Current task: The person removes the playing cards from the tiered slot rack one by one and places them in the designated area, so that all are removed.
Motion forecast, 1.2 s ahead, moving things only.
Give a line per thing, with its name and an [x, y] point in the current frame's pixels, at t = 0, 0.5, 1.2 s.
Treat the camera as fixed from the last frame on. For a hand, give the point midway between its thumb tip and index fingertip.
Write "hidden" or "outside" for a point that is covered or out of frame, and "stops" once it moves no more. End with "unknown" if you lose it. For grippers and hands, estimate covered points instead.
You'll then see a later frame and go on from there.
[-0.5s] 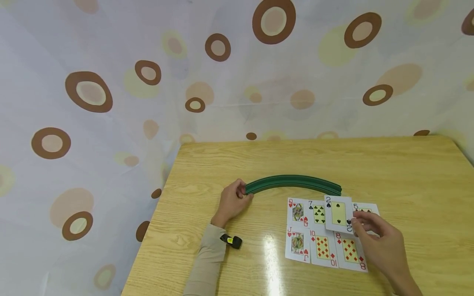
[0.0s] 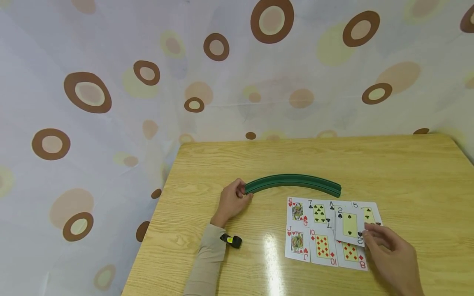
two of spades playing card: [350, 225] [362, 236] [377, 250]
right hand: [364, 225] [377, 233] [393, 247]

